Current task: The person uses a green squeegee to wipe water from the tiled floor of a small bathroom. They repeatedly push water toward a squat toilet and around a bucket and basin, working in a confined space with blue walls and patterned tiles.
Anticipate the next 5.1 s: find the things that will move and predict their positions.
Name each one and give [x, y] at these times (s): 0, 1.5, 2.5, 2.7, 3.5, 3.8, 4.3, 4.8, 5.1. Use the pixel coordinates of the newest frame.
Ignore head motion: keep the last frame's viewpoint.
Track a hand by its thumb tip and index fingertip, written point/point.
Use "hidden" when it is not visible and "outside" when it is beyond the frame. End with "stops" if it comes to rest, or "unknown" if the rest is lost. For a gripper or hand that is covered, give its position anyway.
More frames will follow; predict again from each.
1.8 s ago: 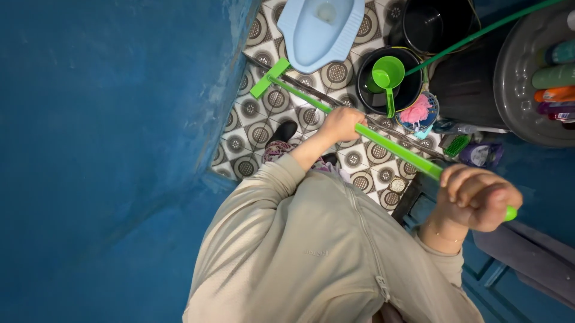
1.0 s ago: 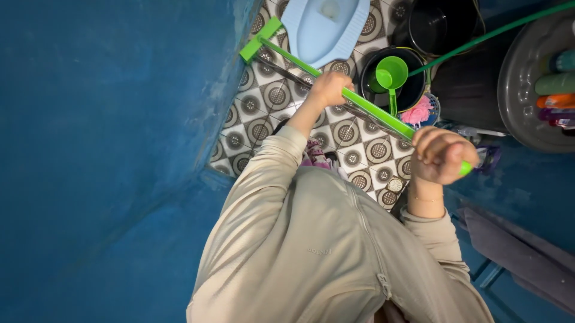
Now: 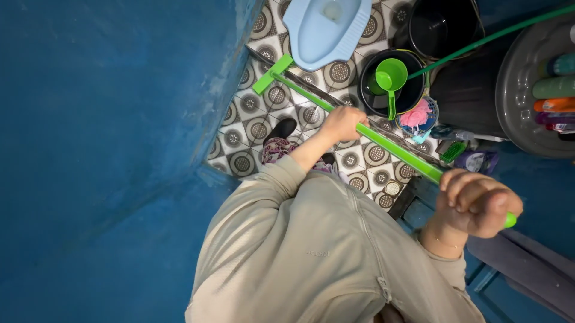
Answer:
green long-handled squeegee brush: [368, 133] [356, 84] [359, 110] [352, 82] [418, 12] [408, 25] [391, 62] [402, 21] [418, 15]
left hand: [359, 126]/[361, 129] [358, 72]/[354, 73] [351, 102]/[354, 101] [344, 76]/[345, 74] [414, 1]/[407, 7] [394, 19]/[396, 20] [377, 50]/[373, 54] [395, 15]/[396, 12] outside/[413, 2]
right hand: [502, 202]/[478, 213] [467, 147]/[460, 164] [513, 144]/[504, 157] [497, 85]/[478, 121] [569, 20]/[535, 56] outside/[553, 53] outside/[558, 83] [530, 27]/[510, 67] [541, 38]/[514, 74]

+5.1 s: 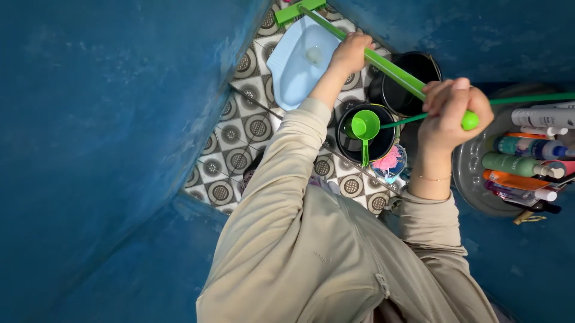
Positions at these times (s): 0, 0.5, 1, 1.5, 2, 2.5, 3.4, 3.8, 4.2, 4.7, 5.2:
green long-handled squeegee brush: [372, 57] [354, 95] [351, 100] [372, 76] [357, 96] [303, 155] [265, 180] [229, 165] [243, 144] [247, 131] [246, 148]
left hand: [371, 48]/[367, 50] [345, 82]/[339, 89] [342, 86]/[336, 91] [371, 62]/[367, 66] [352, 83]/[348, 85] [308, 130]/[299, 139] [282, 149]/[281, 161] [250, 134]/[249, 146] [252, 137]/[252, 138] [258, 122]/[257, 120] [260, 140]/[259, 135]
right hand: [464, 83]/[446, 109] [488, 99]/[475, 136] [460, 118]/[454, 153] [464, 109]/[447, 140] [487, 124]/[463, 155] [378, 220]/[400, 230] [268, 270]/[290, 273] [190, 225]/[220, 228] [178, 162]/[197, 168] [129, 163]/[164, 182] [204, 153]/[225, 165]

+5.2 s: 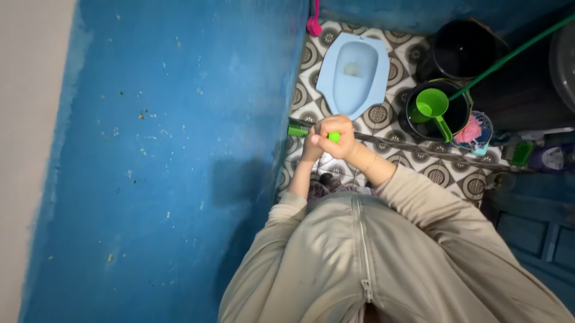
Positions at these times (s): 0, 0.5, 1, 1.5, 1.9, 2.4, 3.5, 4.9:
green long-handled squeegee brush: [332, 136] [345, 127] [358, 122] [329, 118] [343, 107] [337, 116] [333, 103] [382, 100]
left hand: [336, 134]/[333, 130] [355, 132]/[348, 112] [342, 124]/[338, 115] [339, 113]/[337, 107] [307, 126]/[306, 122] [350, 96]/[349, 95] [338, 113]/[336, 116] [373, 105]/[368, 110]
right hand: [308, 136]/[327, 144] [352, 134]/[384, 150] [337, 105]/[366, 125] [310, 111]/[331, 124] [317, 88]/[349, 104] [318, 111]/[336, 123] [343, 87]/[370, 98] [417, 69]/[443, 91]

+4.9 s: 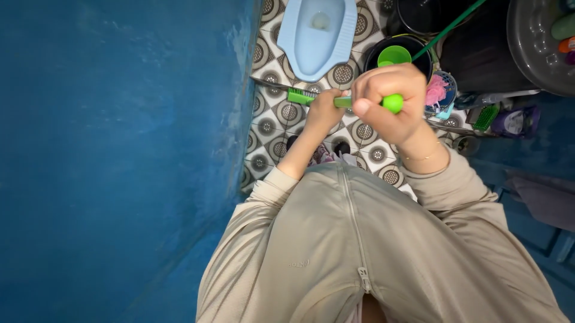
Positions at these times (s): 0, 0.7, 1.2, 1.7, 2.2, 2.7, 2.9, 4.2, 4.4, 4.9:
green long-handled squeegee brush: [343, 102] [349, 103] [335, 105] [349, 90] [343, 101] [355, 104] [348, 105] [358, 118] [384, 127] [379, 143]
left hand: [346, 95]/[343, 99] [352, 100]/[347, 105] [341, 102]/[336, 110] [353, 89]/[348, 95] [342, 107]/[341, 104] [360, 101]/[352, 110] [354, 103]/[347, 110] [355, 119]/[350, 125] [382, 123]/[371, 128] [369, 141]/[373, 136]
right hand: [346, 103]/[381, 121] [362, 98]/[392, 115] [340, 90]/[351, 109] [393, 67]/[419, 92] [359, 74]/[369, 99] [389, 97]/[408, 118] [359, 92]/[374, 118] [383, 111]/[391, 132] [419, 136]/[434, 161] [384, 129]/[401, 150]

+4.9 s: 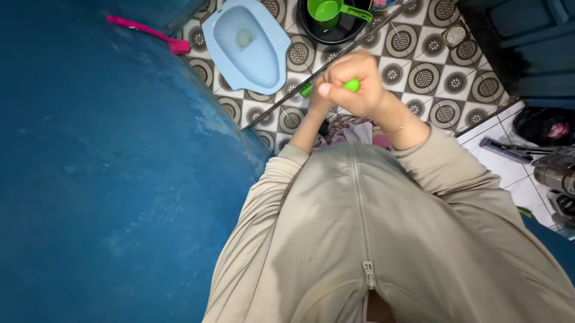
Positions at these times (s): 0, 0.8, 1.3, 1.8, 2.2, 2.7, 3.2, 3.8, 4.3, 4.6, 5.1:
green long-handled squeegee brush: [349, 86] [380, 76] [373, 76] [388, 75] [368, 73] [359, 71] [375, 76] [377, 76] [375, 58] [378, 49] [373, 52]
left hand: [350, 82]/[349, 75] [361, 76]/[359, 75] [365, 81]/[361, 77] [370, 83]/[366, 78] [372, 80]/[366, 78] [373, 79]/[367, 74] [369, 80]/[364, 72] [362, 75]/[358, 70] [378, 59]/[370, 62] [379, 50]/[373, 53] [374, 58]/[373, 55]
right hand: [323, 89]/[355, 92] [349, 77]/[388, 91] [350, 70]/[381, 86] [366, 63]/[405, 81] [346, 64]/[376, 79] [359, 68]/[402, 85] [351, 62]/[382, 80] [353, 59]/[384, 78] [396, 24]/[433, 59] [398, 10]/[438, 44] [390, 33]/[411, 50]

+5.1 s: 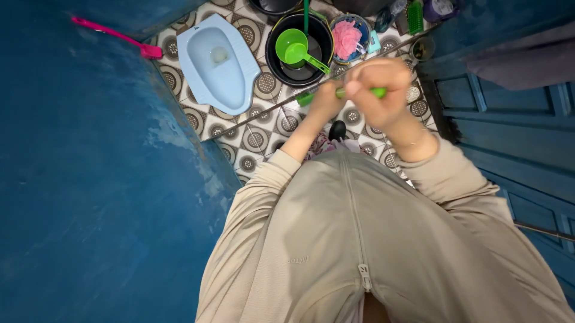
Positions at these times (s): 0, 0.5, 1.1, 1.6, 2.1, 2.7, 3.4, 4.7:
green long-handled squeegee brush: [341, 93] [356, 94] [377, 97] [377, 101] [393, 95] [354, 102] [358, 82] [414, 95]
left hand: [346, 96]/[347, 93] [362, 89]/[357, 93] [374, 97]/[375, 91] [358, 103]/[357, 99] [391, 87]/[378, 98] [344, 100]/[342, 103] [361, 92]/[361, 87] [393, 102]/[393, 95]
right hand: [347, 86]/[366, 102] [365, 85]/[391, 113] [402, 105]/[425, 133] [365, 86]/[378, 112] [451, 94]/[457, 126] [335, 88]/[352, 107] [365, 62]/[382, 96] [477, 85]/[474, 110]

